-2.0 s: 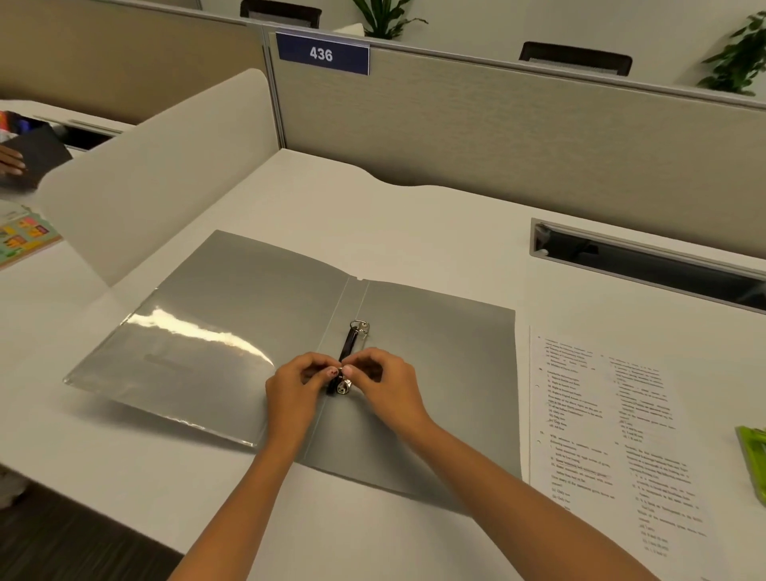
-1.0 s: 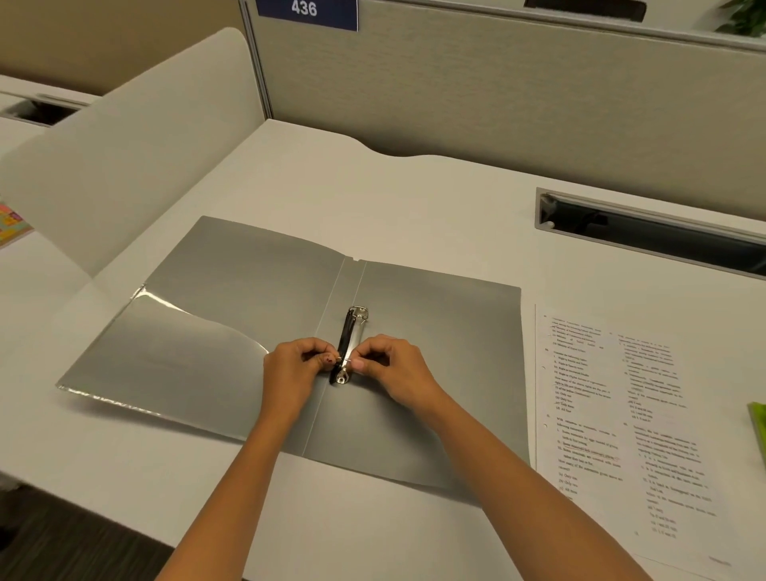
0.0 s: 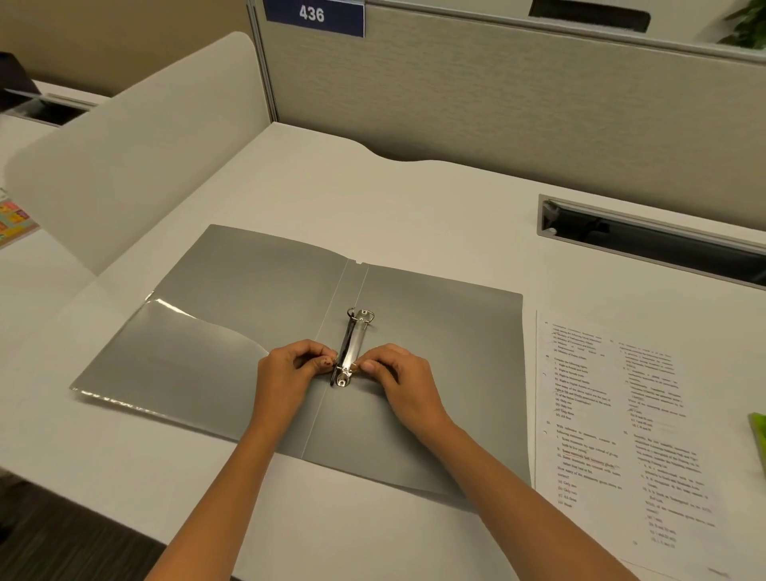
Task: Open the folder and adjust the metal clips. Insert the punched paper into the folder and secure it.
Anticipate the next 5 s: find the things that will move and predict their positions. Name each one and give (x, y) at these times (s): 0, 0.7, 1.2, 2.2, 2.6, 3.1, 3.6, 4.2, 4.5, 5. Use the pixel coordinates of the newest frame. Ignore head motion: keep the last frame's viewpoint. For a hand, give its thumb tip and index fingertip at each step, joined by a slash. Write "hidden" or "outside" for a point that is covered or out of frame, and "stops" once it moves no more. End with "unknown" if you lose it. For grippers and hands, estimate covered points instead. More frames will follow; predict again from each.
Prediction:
grey ring binder folder: (329, 347) (320, 348) (309, 349) stops
punched printed paper sheets: (621, 428) (621, 428) (621, 428) (619, 438) (618, 439) (660, 377) (490, 384) (448, 364) (440, 346) (433, 347)
left hand: (326, 361)/(334, 357) (366, 376)/(361, 340) (518, 438)/(510, 382) (531, 458)/(530, 410) (527, 453)/(526, 409) (515, 423)/(508, 387) (395, 328)/(405, 333) (359, 330)/(360, 324) (343, 306)/(349, 304) (361, 312)/(358, 315)
right hand: (366, 361)/(358, 363) (452, 377)/(445, 361) (656, 461)/(663, 432) (662, 509)/(717, 509) (671, 507)/(716, 492) (717, 438)/(739, 407) (536, 409)/(545, 384) (508, 395)/(502, 384) (498, 376)/(493, 365) (490, 376)/(484, 364)

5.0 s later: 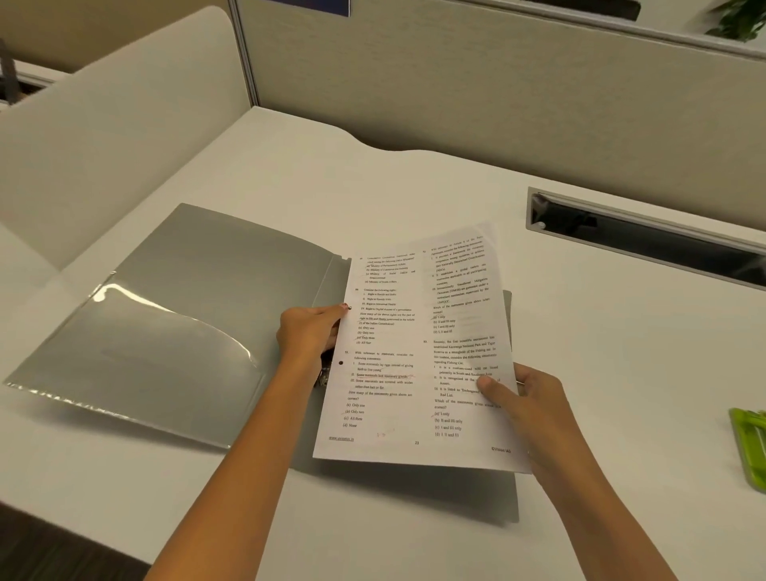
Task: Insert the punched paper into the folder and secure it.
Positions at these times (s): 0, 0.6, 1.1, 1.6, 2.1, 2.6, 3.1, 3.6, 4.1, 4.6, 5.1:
punched printed paper sheets: (421, 345) (428, 354) (424, 368) (417, 371) (409, 367) (406, 365) (407, 369) (415, 374) (420, 380) (412, 377) (414, 374)
left hand: (347, 310)/(344, 312) (328, 308)/(328, 308) (333, 353)/(333, 363) (326, 366)/(326, 372) (324, 370)/(329, 379) (324, 372)/(325, 378) (335, 372)/(328, 382) (339, 373)/(338, 383) (335, 378)/(332, 376) (316, 373)/(305, 366) (348, 366)/(283, 332)
right hand: (480, 377)/(474, 364) (485, 385)/(481, 374) (476, 394)/(473, 383) (466, 397)/(463, 381) (456, 384)/(453, 364) (453, 382)/(449, 362) (453, 382)/(451, 365) (463, 390)/(459, 370) (470, 404)/(469, 388) (482, 402)/(506, 366) (363, 353)/(385, 314)

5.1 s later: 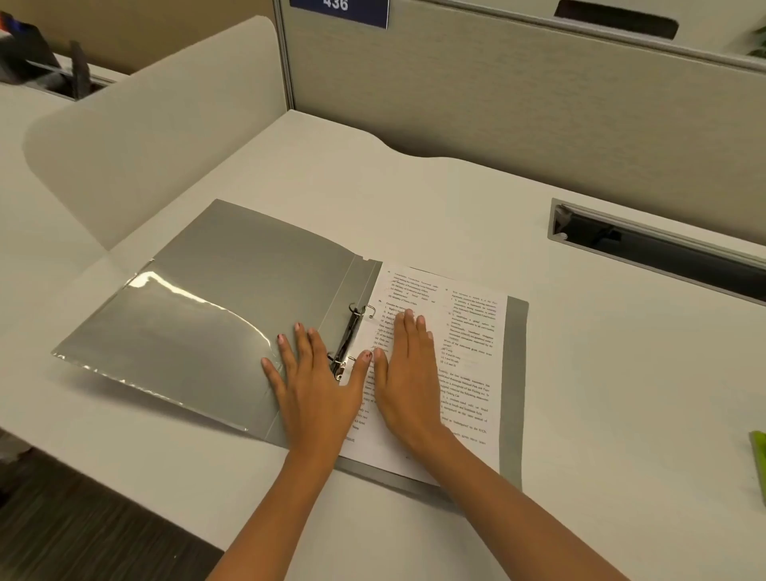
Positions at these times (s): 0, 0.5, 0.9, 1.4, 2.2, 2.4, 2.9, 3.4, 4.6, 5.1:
left hand: (366, 355)/(307, 320) (365, 357)/(317, 331) (360, 355)/(322, 333) (353, 335)/(344, 332) (381, 333)/(366, 311) (370, 338)/(368, 310) (368, 366)/(366, 313) (361, 385)/(368, 326) (361, 371)/(367, 301) (359, 377)/(380, 301)
right hand: (381, 345)/(404, 309) (379, 355)/(408, 318) stops

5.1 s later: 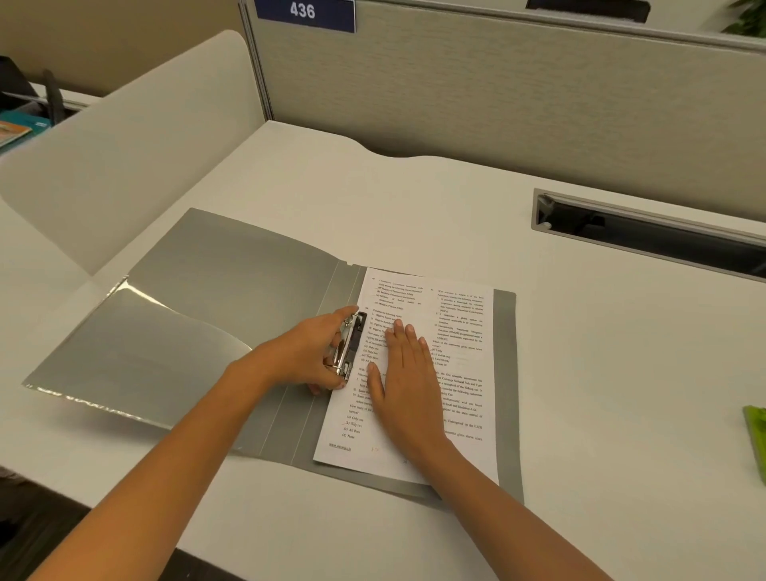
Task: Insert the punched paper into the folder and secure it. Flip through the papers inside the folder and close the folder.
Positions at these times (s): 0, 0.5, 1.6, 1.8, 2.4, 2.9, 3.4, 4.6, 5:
grey ring binder folder: (299, 350) (300, 349) (356, 368) (363, 373) stops
punched printed paper sheets: (419, 369) (419, 369) (419, 369) (419, 369) (481, 390) (486, 389) (480, 394) (410, 377) (409, 377)
left hand: (346, 382)/(363, 305) (349, 380)/(363, 315) (395, 342)/(398, 311) (403, 349)/(403, 318) (395, 358)/(413, 348) (409, 353)/(410, 339) (440, 308)/(446, 316) (296, 335)/(304, 335) (298, 336)/(307, 334)
right hand: (374, 360)/(392, 325) (374, 360)/(392, 327) (455, 368)/(458, 339) (506, 386)/(515, 360) (544, 440)/(571, 431) (570, 420)/(577, 418) (483, 357)/(490, 360) (508, 413)/(553, 401) (504, 418)/(564, 417)

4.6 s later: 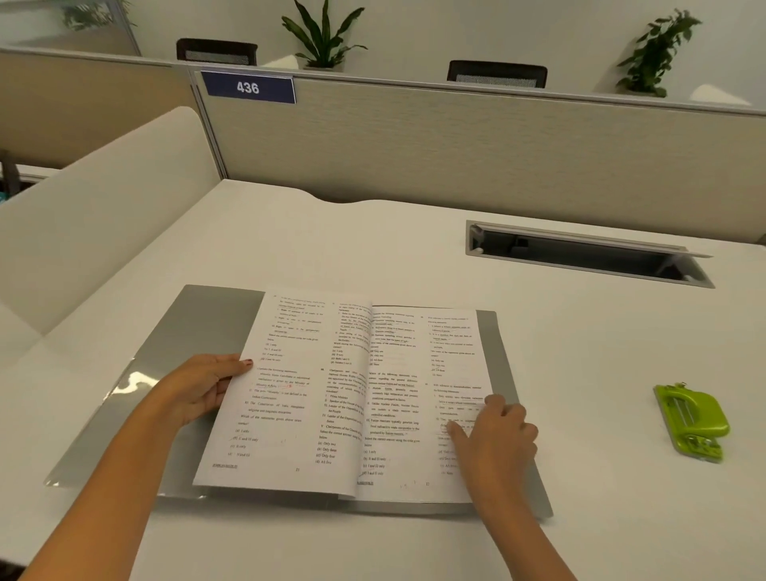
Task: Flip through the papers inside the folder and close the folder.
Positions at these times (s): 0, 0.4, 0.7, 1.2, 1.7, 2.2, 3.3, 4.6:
punched printed paper sheets: (365, 398) (364, 397) (365, 397) (367, 396) (366, 396) (358, 398) (365, 398) (332, 384)
left hand: (251, 368)/(260, 368) (254, 369)/(263, 367) (256, 364)/(265, 365) (258, 361)/(267, 360) (257, 357)/(250, 335) (271, 303)/(286, 337) (259, 361)/(259, 367) (260, 358)/(257, 345)
right hand: (452, 417)/(490, 400) (450, 422)/(502, 414) (488, 417)/(500, 412) (491, 411)/(497, 408) (479, 378)/(490, 382) (286, 351)/(299, 334) (453, 425)/(491, 411) (371, 332)/(373, 319)

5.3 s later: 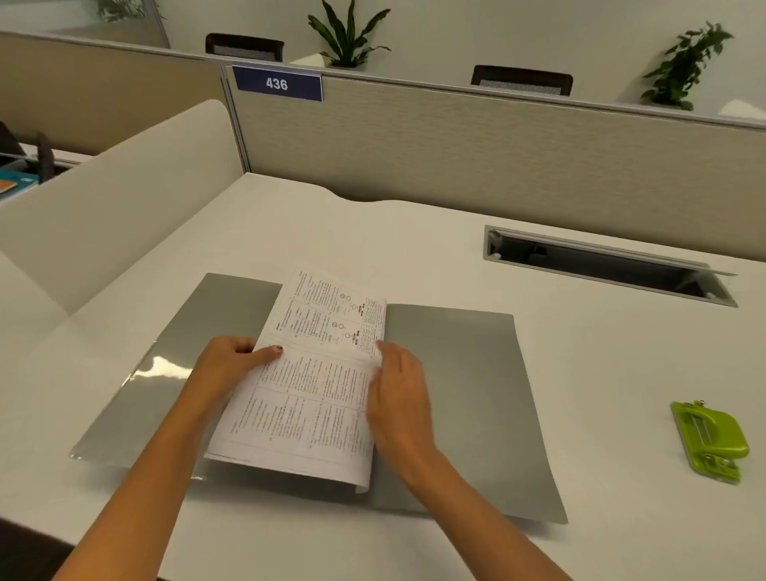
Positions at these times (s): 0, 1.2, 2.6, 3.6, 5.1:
grey ring binder folder: (335, 393) (335, 393) (335, 393) (320, 406) (449, 392)
punched printed paper sheets: (314, 381) (337, 362) (435, 397) (431, 396) hidden
left hand: (282, 350)/(277, 358) (321, 322)/(332, 314) (429, 423)/(424, 392) (183, 451)/(162, 447) (437, 406)/(405, 352)
right hand: (382, 364)/(379, 339) (431, 374)/(432, 359) (439, 385)/(449, 356) (440, 386)/(453, 358) (549, 365)/(527, 371)

